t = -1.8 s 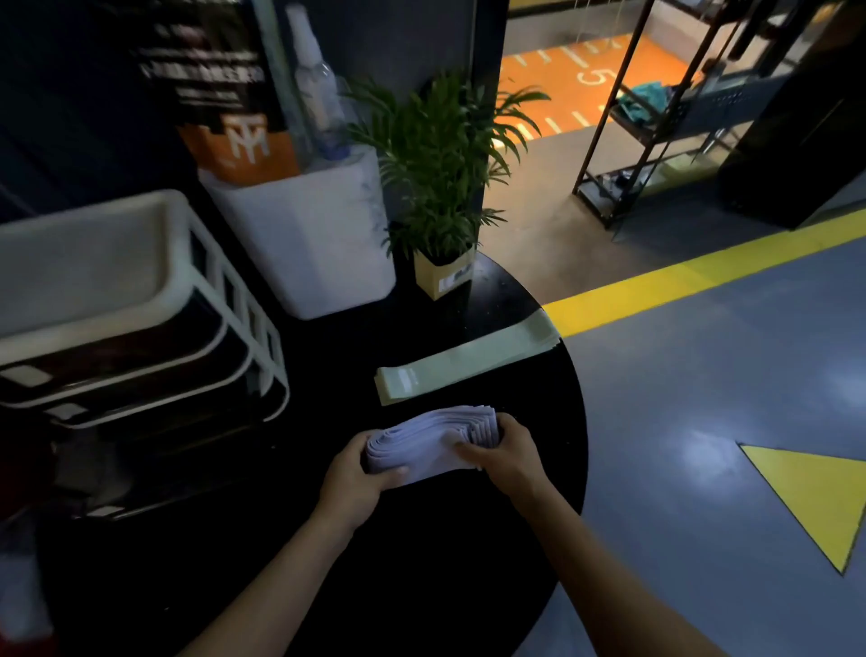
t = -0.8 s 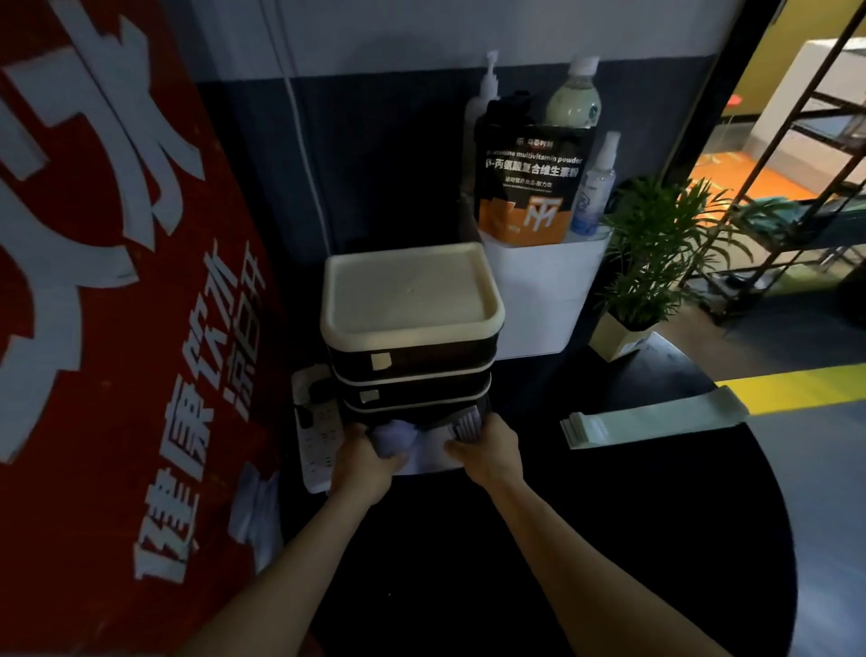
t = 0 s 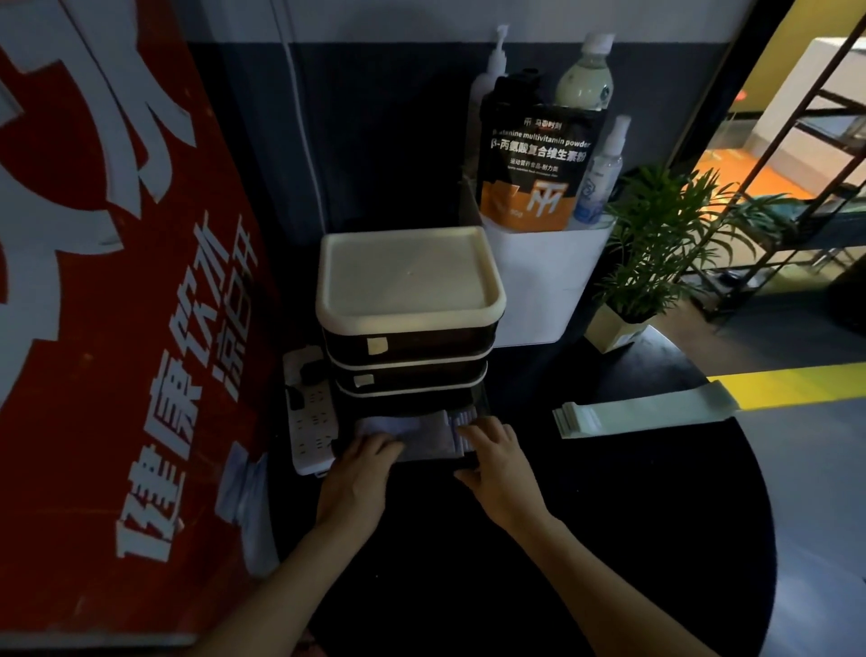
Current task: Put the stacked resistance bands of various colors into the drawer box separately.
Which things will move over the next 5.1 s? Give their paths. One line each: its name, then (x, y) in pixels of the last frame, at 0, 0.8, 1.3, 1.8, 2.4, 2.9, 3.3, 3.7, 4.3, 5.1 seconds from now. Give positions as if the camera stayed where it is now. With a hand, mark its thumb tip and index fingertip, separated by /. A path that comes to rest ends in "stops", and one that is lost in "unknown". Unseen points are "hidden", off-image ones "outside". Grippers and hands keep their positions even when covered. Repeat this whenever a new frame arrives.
stack of purple resistance bands: (418, 435) (416, 402) hidden hidden hidden hidden hidden hidden hidden hidden
stack of green resistance bands: (645, 410) (645, 410) (645, 410) (645, 410) (645, 410) (645, 410) (645, 410) (645, 410) (643, 412) (583, 433)
dark translucent plastic drawer: (419, 452) (419, 418) (415, 403) stops
dark translucent plastic drawer: hidden hidden (415, 419) (415, 420) (416, 442) (415, 459) (422, 462) stops
left hand: (390, 462)/(408, 438) (362, 429)/(359, 400) (362, 407)/(336, 382) (361, 421)/(336, 403) (373, 457)/(350, 432) (369, 494)/(346, 462) (428, 465)/(413, 439) (561, 436)/(544, 418) (573, 422)/(552, 427) (532, 424)/(509, 421)
right hand: (459, 468)/(453, 424) (470, 407)/(476, 385) (464, 393)/(476, 360) (465, 408)/(474, 397) (463, 449)/(475, 421) (469, 479)/(481, 452) (518, 464)/(525, 438) (621, 435)/(620, 417) (654, 419)/(646, 408) (575, 436)/(570, 425)

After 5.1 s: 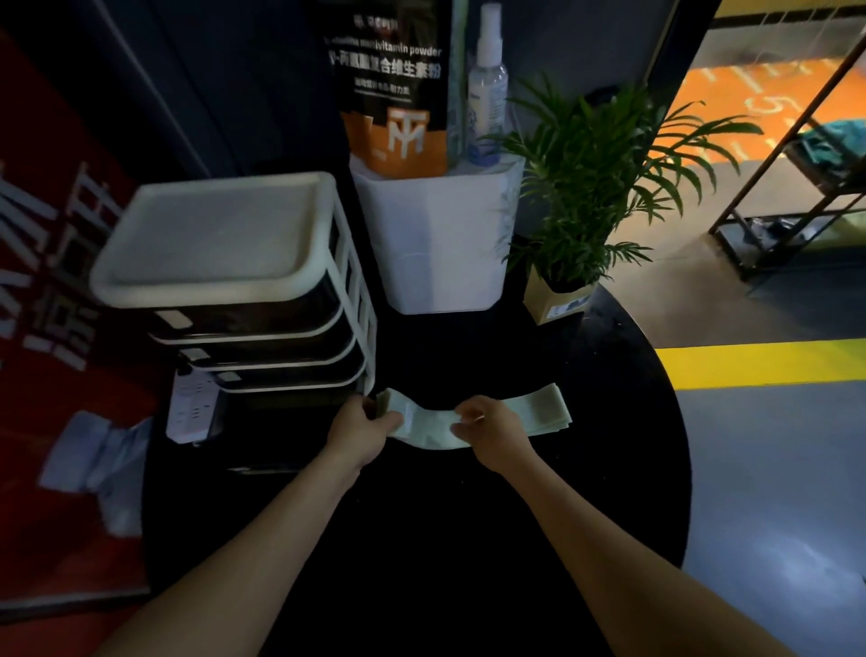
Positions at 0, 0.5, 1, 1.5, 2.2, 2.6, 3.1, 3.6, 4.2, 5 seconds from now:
stack of green resistance bands: (460, 423) (506, 409) (515, 410) (519, 413) (514, 421) (486, 418) (316, 424) (284, 427) (277, 428) (290, 416)
left hand: (399, 410)/(383, 403) (486, 401)/(494, 381) (484, 418)/(453, 401) (490, 425)/(467, 417) (496, 443)/(477, 419) (461, 440)/(446, 405) (290, 449)/(285, 410) (263, 441)/(243, 409) (267, 488)/(292, 436) (233, 489)/(274, 445)
right hand: (452, 425)/(457, 411) (490, 376)/(499, 391) (543, 403)/(559, 399) (550, 407)/(580, 400) (544, 430)/(553, 421) (513, 433)/(523, 421) (340, 438)/(361, 427) (298, 435)/(326, 428) (301, 435)/(326, 404) (320, 469)/(310, 428)

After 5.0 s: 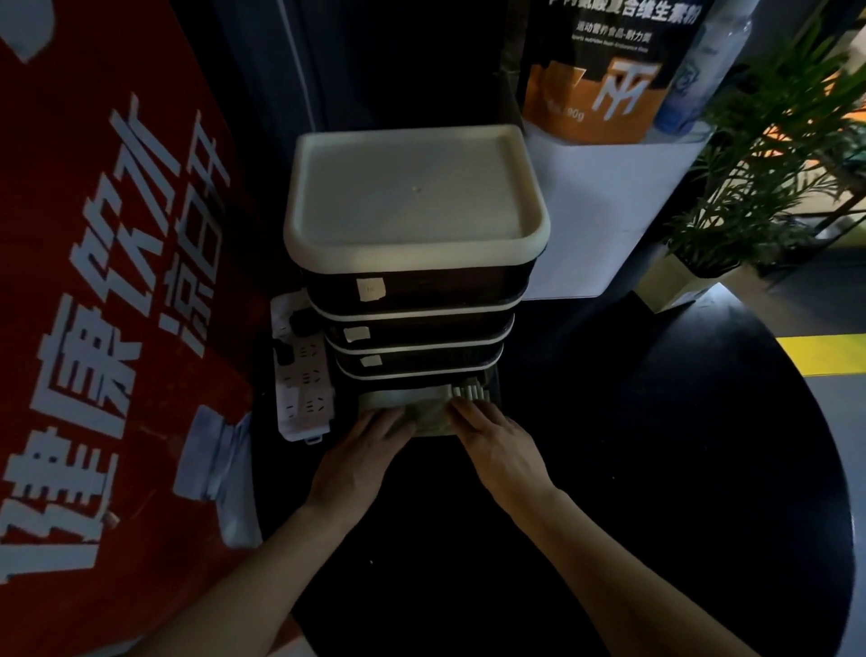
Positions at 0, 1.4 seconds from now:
stack of green resistance bands: (424, 409) (420, 382)
dark translucent plastic drawer: (425, 439) (423, 393)
left hand: (368, 491)/(411, 441) (384, 399)/(347, 354)
right hand: (463, 467)/(449, 422) (468, 388)/(492, 330)

